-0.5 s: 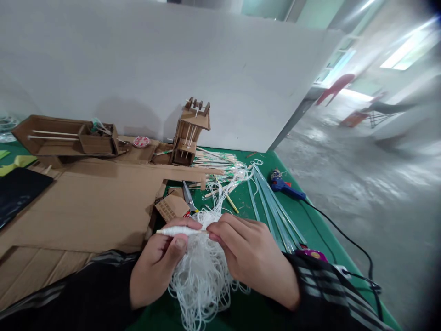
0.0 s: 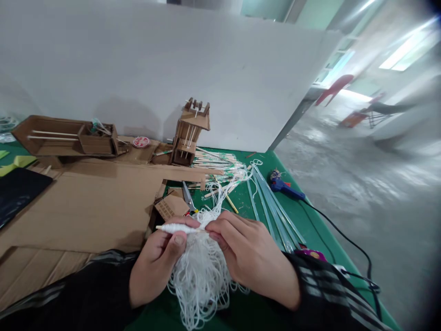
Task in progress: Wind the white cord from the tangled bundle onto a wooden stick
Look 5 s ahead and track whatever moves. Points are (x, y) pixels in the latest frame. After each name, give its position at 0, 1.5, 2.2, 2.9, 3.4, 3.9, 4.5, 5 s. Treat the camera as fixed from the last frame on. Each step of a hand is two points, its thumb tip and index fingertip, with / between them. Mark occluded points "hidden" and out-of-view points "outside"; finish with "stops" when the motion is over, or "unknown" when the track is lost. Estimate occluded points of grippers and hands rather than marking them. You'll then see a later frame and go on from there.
wooden stick wound with white cord: (192, 229) (192, 229) (135, 182) (136, 208) (136, 230) (191, 257) (192, 253) (184, 245)
tangled bundle of white cord: (199, 274) (199, 274) (212, 260) (216, 264) (215, 263) (218, 267) stops
left hand: (182, 229)/(192, 224) (181, 228)/(190, 224) (109, 174)/(140, 178) unknown
right hand: (213, 234)/(207, 234) (186, 284)/(193, 269) (228, 274)/(220, 273) (239, 280)/(233, 273) (226, 265)/(225, 269) (219, 280)/(220, 278) (219, 282)/(218, 276) (220, 290)/(223, 277)

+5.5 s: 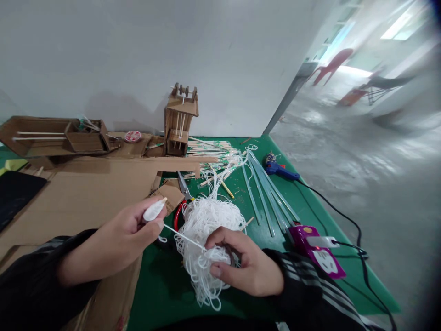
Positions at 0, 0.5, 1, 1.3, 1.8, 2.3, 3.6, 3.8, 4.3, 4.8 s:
wooden stick wound with white cord: (150, 213) (164, 229) (180, 240) (175, 238) (144, 233) (137, 228) (176, 237) (174, 238) (173, 239) (172, 229)
left hand: (163, 217)/(153, 227) (180, 243)/(183, 232) (197, 249)/(193, 254) (189, 248)/(182, 253) (167, 225)/(149, 247) (165, 218)/(169, 212) (187, 239)/(181, 235) (186, 237)/(176, 239) (187, 248)/(181, 248) (192, 232)/(186, 236)
right hand: (212, 268)/(207, 252) (218, 243)/(211, 241) (218, 234)/(210, 238) (217, 227)/(208, 233) (217, 218)/(210, 221) (213, 223)/(207, 223) (200, 235)/(197, 238) (205, 234)/(195, 232) (213, 232)/(202, 223) (203, 241)/(202, 244)

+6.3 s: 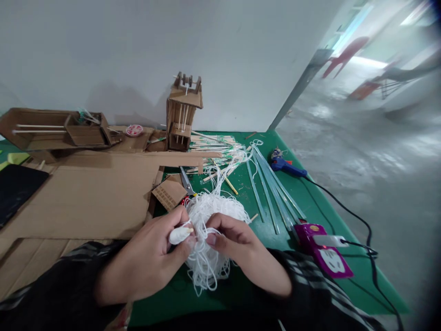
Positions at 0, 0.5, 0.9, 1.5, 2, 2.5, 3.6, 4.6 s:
wooden stick wound with white cord: (176, 237) (178, 239) (182, 248) (182, 251) (181, 256) (179, 259) (175, 262) (167, 233)
tangled bundle of white cord: (209, 239) (209, 239) (210, 239) (212, 238) (212, 237) (215, 224) (217, 228) (212, 228)
left hand: (194, 233)/(182, 239) (195, 237)/(190, 237) (191, 241)/(194, 238) (190, 244)/(190, 239) (195, 244)/(189, 244) (188, 237)/(187, 239) (184, 236)/(181, 244) (191, 230)/(176, 231)
right hand: (207, 232)/(210, 241) (208, 234)/(209, 242) (203, 234)/(205, 242) (205, 231)/(211, 237) (207, 234)/(207, 240) (216, 218)/(220, 228) (203, 252)/(205, 243) (222, 257)/(220, 265)

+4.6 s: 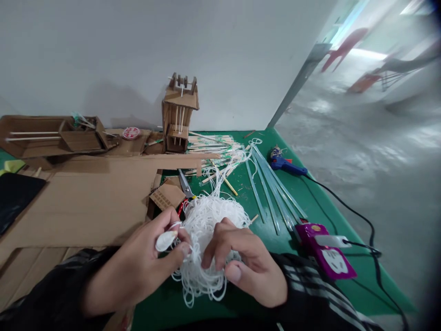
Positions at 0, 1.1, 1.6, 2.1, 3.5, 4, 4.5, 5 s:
wooden stick wound with white cord: (163, 243) (130, 218) (107, 215) (141, 223) (183, 213) (184, 215) (181, 219) (179, 215)
tangled bundle of white cord: (207, 242) (211, 247) (207, 256) stops
left hand: (188, 238)/(173, 240) (155, 212)/(164, 227) (134, 198)/(139, 203) (158, 193)/(169, 207) (174, 214)/(183, 220) (179, 219)/(186, 226) (179, 222)/(189, 227) (176, 219)/(186, 228)
right hand: (220, 270)/(218, 276) (240, 235)/(245, 238) (265, 202)/(264, 190) (178, 252)/(179, 260) (210, 222)/(205, 219) (211, 223)/(208, 223) (216, 226)/(207, 232) (209, 223)/(204, 222)

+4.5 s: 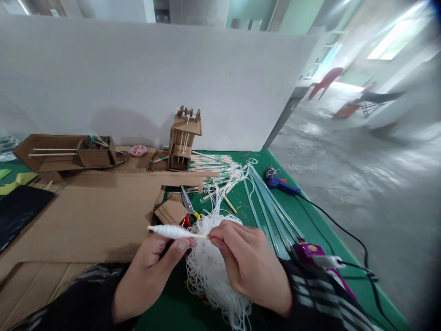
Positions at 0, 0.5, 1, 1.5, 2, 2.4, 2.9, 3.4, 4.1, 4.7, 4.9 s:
left hand: (185, 236)/(192, 242) (182, 234)/(190, 243) (182, 234)/(191, 243) (181, 233)/(192, 242) (181, 233)/(195, 236) (179, 235)/(194, 238) (176, 238)/(188, 227) (171, 232)/(185, 217) (168, 231)/(184, 213) (171, 233)/(188, 226) (171, 235)/(188, 231)
right hand: (218, 241)/(210, 246) (212, 238)/(207, 237) (210, 234)/(207, 240) (207, 233)/(201, 239) (204, 236)/(201, 235) (204, 238)/(200, 235) (204, 237)/(202, 232) (201, 239)/(198, 236) (205, 240)/(195, 240) (202, 242)/(196, 247) (198, 244)/(196, 244)

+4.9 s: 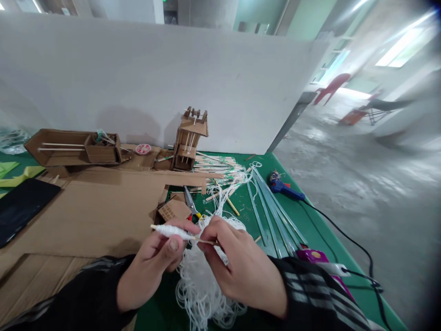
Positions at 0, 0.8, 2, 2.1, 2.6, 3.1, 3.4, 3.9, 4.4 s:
wooden stick wound with white cord: (187, 236) (187, 234) (185, 231) (183, 229) (178, 225) (175, 222) (175, 225) (183, 241) (189, 246)
left hand: (178, 234)/(194, 231) (189, 237)/(197, 231) (189, 233)/(186, 230) (187, 231)/(184, 227) (181, 225)/(178, 222) (179, 228)/(176, 225) (178, 233)/(177, 230) (179, 244)/(190, 245) (192, 246)/(195, 238)
right hand: (204, 244)/(201, 244) (208, 238)/(203, 247) (207, 240)/(209, 234) (190, 266)/(203, 250) (214, 254)/(204, 256) (203, 250)/(197, 259) (207, 246)/(205, 253) (217, 230)/(211, 222) (218, 238)/(215, 235)

